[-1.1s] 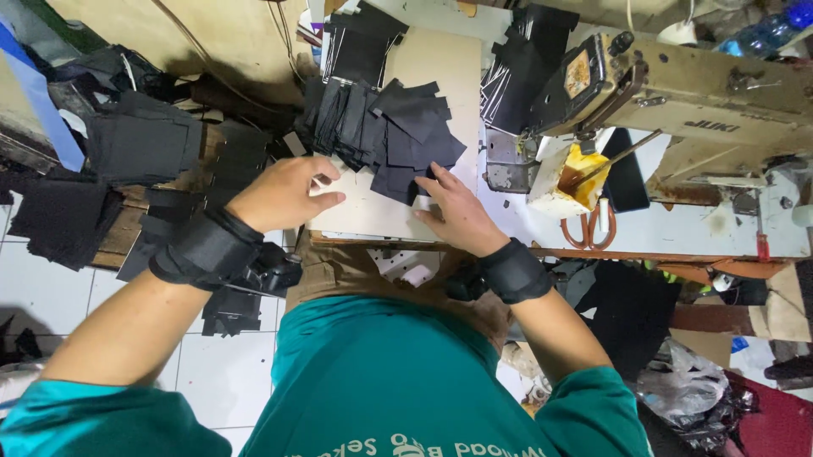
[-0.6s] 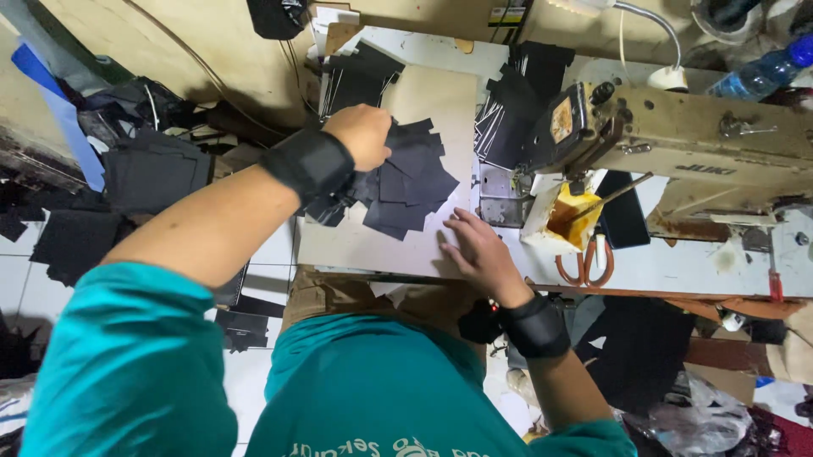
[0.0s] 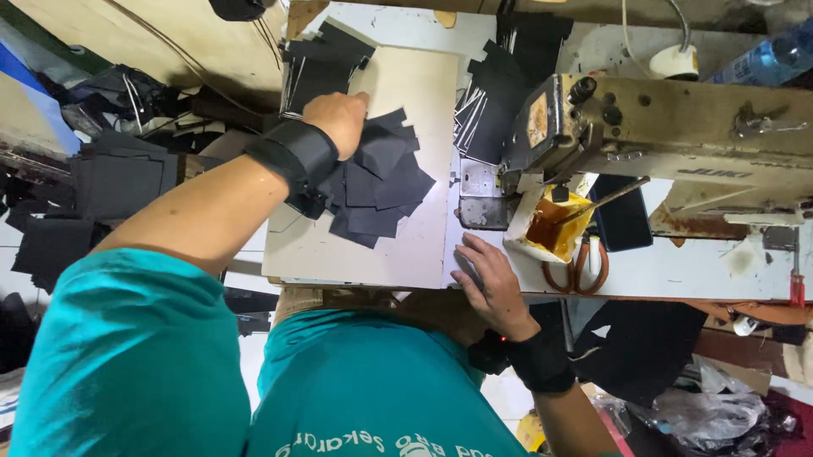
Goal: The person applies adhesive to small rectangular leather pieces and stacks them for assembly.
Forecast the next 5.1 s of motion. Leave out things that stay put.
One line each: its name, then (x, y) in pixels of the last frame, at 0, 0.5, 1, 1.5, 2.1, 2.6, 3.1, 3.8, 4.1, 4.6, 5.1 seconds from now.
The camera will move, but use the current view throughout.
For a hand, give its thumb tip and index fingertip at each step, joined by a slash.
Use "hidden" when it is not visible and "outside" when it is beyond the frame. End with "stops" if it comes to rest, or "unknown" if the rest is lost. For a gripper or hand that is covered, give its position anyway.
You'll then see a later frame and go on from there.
black rectangular leather piece: hidden (372, 179) (379, 172) (382, 176) (399, 142) (392, 174) (407, 147) (399, 145) (403, 141) (371, 181) (371, 181)
left hand: (348, 127)/(354, 114) (374, 154)/(364, 158) (383, 156)/(382, 145) (380, 157)/(380, 142) (390, 135)/(392, 118) (391, 156)/(395, 136) (400, 135)/(396, 114) (382, 128)/(381, 113) (396, 138)/(389, 116) (362, 163)/(361, 150) (362, 157)/(363, 149)

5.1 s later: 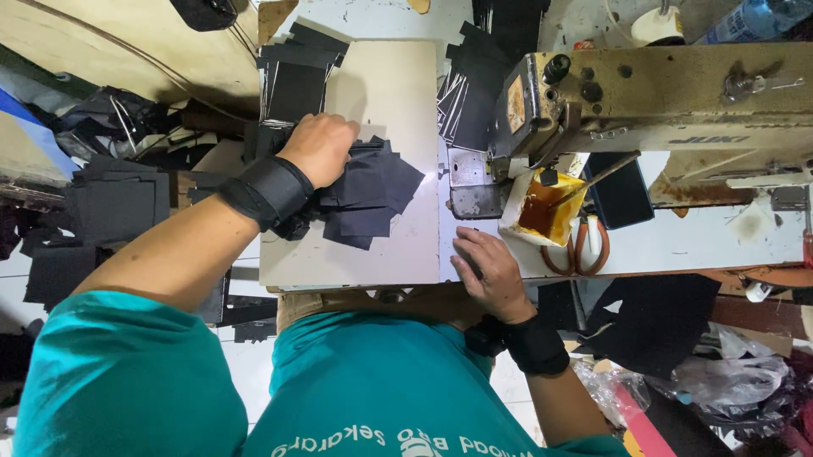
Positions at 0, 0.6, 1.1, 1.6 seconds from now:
black rectangular leather piece: hidden hidden (317, 174) (363, 173)
left hand: (345, 152)/(345, 144) (346, 151)/(354, 140) (302, 184)/(295, 170) (374, 170)/(363, 157)

